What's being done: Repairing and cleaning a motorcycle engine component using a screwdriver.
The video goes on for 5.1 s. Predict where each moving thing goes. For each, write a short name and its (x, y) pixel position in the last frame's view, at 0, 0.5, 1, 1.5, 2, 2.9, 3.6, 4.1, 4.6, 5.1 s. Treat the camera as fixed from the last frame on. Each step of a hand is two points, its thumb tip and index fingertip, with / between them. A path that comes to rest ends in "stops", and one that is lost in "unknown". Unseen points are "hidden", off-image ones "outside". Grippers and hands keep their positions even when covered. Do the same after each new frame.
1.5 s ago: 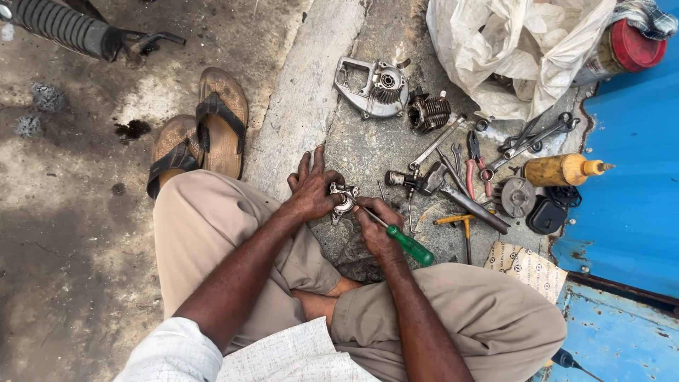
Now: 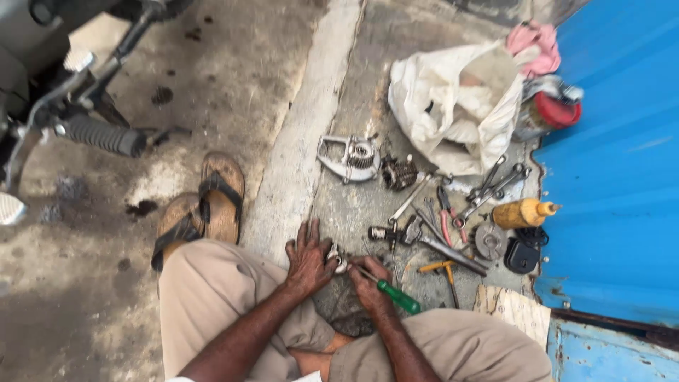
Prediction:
green-handled screwdriver: (386, 288) (393, 281) (399, 275) (373, 282) (370, 281) (369, 280) stops
small round metal engine housing: (337, 259) (331, 238) stops
left hand: (334, 261)/(328, 242) (329, 240)/(326, 216) (332, 239)/(323, 217) (334, 240)/(332, 223) (331, 238)/(331, 223) stops
right hand: (350, 264)/(349, 260) (377, 242)/(379, 242) (364, 252)/(362, 248) (344, 255)/(346, 249) (343, 254)/(345, 247) (342, 253)/(343, 248) (340, 250)/(341, 245) stops

